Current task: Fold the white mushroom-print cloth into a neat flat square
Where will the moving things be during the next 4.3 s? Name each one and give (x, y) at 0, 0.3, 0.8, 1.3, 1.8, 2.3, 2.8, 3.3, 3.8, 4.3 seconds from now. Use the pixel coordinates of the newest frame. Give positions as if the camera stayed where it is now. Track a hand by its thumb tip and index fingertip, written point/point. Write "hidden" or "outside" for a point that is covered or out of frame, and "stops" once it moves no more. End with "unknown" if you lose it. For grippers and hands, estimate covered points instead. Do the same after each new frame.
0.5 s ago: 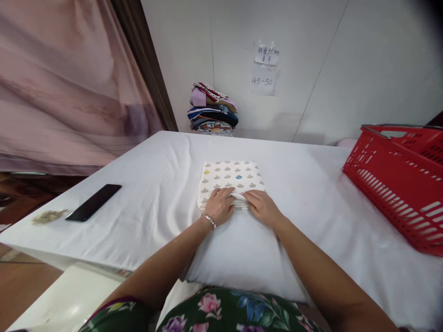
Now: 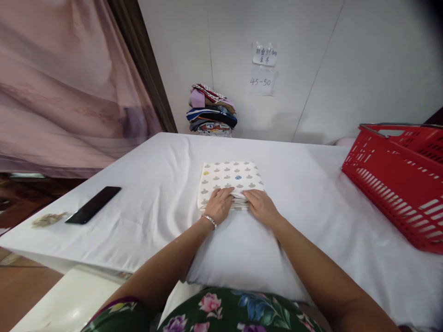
white mushroom-print cloth: (230, 184) (230, 183) (231, 183) (231, 182) (231, 182) (231, 182) (228, 184) (228, 183) (230, 187) (240, 184)
left hand: (232, 201)/(234, 200) (235, 203)/(235, 201) (232, 201)/(238, 198) (232, 200)/(238, 201) (232, 201)/(237, 203) (231, 202)/(237, 204) (228, 204)/(238, 201) (223, 192)/(224, 183) (211, 189)/(207, 180) (223, 203)/(219, 186)
right hand: (252, 202)/(240, 193) (252, 200)/(241, 191) (253, 201)/(243, 191) (248, 201)/(242, 194) (246, 200)/(239, 195) (247, 202)/(238, 197) (254, 210)/(244, 198) (235, 196)/(233, 182) (250, 183)/(253, 174) (256, 168)/(257, 161)

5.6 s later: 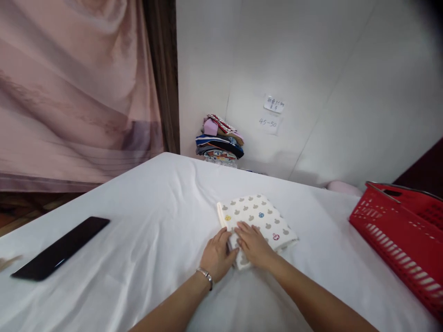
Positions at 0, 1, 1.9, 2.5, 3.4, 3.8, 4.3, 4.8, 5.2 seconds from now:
white mushroom-print cloth: (255, 228) (260, 235) (253, 259) (252, 262) (251, 259) (253, 262) (245, 224) (229, 233) (231, 232)
left hand: (234, 250)/(234, 235) (238, 237)/(230, 235) (226, 248)/(217, 246) (223, 250)/(217, 252) (223, 251)/(219, 251) (225, 262)/(223, 245) (223, 217)/(211, 216) (211, 267)/(219, 257) (221, 270)/(221, 256)
right hand: (240, 240)/(233, 230) (293, 245)/(295, 231) (289, 281)/(288, 256) (261, 258)/(257, 242) (234, 222)/(229, 219) (248, 226)/(236, 219) (266, 198)/(256, 188) (265, 254)/(254, 248) (272, 253)/(268, 251)

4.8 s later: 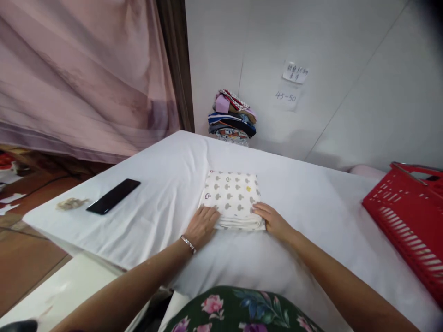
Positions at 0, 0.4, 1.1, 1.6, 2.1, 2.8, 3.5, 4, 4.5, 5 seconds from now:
left hand: (214, 221)/(221, 215) (222, 224)/(223, 214) (225, 217)/(226, 217) (224, 220)/(222, 221) (224, 216)/(222, 220) (224, 217)/(222, 221) (216, 219)/(224, 220) (218, 224)/(226, 225) (217, 224)/(224, 222) (214, 218)/(215, 222)
right hand: (261, 217)/(252, 212) (267, 218)/(264, 216) (257, 223)/(254, 221) (258, 225)/(254, 226) (259, 224)/(254, 224) (257, 224)/(252, 223) (257, 224)/(253, 226) (262, 227)/(255, 225) (267, 227)/(256, 225) (268, 231)/(256, 223)

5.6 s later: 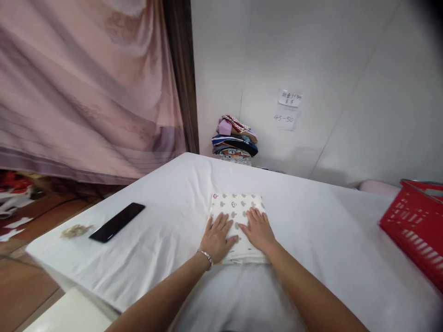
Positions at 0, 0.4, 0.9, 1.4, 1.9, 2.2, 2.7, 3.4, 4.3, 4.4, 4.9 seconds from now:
left hand: (234, 236)/(233, 222) (221, 243)/(221, 228) (229, 230)/(226, 215) (229, 231)/(226, 216) (234, 242)/(236, 227) (234, 242)/(236, 226) (229, 238)/(234, 229) (215, 220)/(210, 222) stops
right hand: (241, 224)/(247, 211) (241, 226)/(246, 213) (238, 199)/(244, 188) (240, 200)/(247, 193) (212, 201)/(215, 194) (212, 203)/(216, 195) (248, 213)/(251, 204) (266, 234)/(270, 227) (268, 235)/(269, 227) (268, 235)/(269, 226) (246, 233)/(247, 220)

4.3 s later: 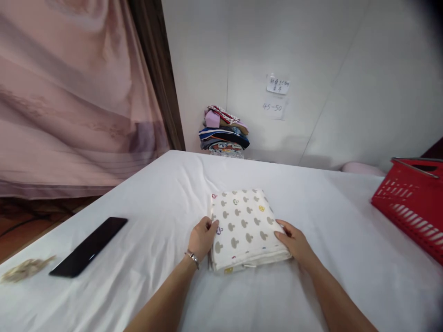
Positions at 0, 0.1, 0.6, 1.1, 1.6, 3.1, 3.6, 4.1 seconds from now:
left hand: (217, 222)/(211, 231) (217, 221)/(211, 230) (218, 222)/(213, 230) (252, 256)/(248, 251) (251, 254)/(251, 254) (255, 260)/(254, 259) (255, 261)/(254, 256) (254, 260)/(255, 259)
right hand: (277, 232)/(275, 222) (278, 232)/(275, 221) (254, 233)/(253, 218) (288, 252)/(280, 247) (280, 251)/(271, 248) (288, 255)/(280, 250) (291, 254)/(286, 240) (295, 252)/(288, 242)

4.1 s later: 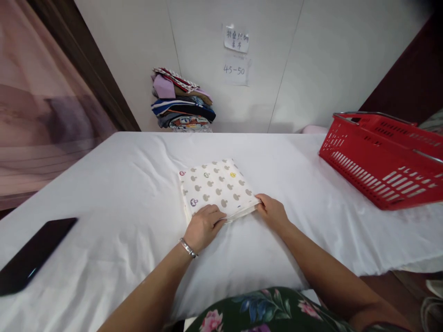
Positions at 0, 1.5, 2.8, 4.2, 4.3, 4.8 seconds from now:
white mushroom-print cloth: (215, 189) (216, 197) (217, 196) (240, 189) stops
left hand: (225, 219)/(227, 219) (220, 222)/(217, 225) (186, 199)/(177, 192) (196, 197)/(195, 185) (197, 196)/(197, 184) (197, 194)/(200, 184)
right hand: (260, 204)/(255, 199) (218, 179)/(221, 168) (233, 201)/(231, 188) (245, 226)/(236, 210) (246, 226)/(235, 210) (250, 229)/(235, 211)

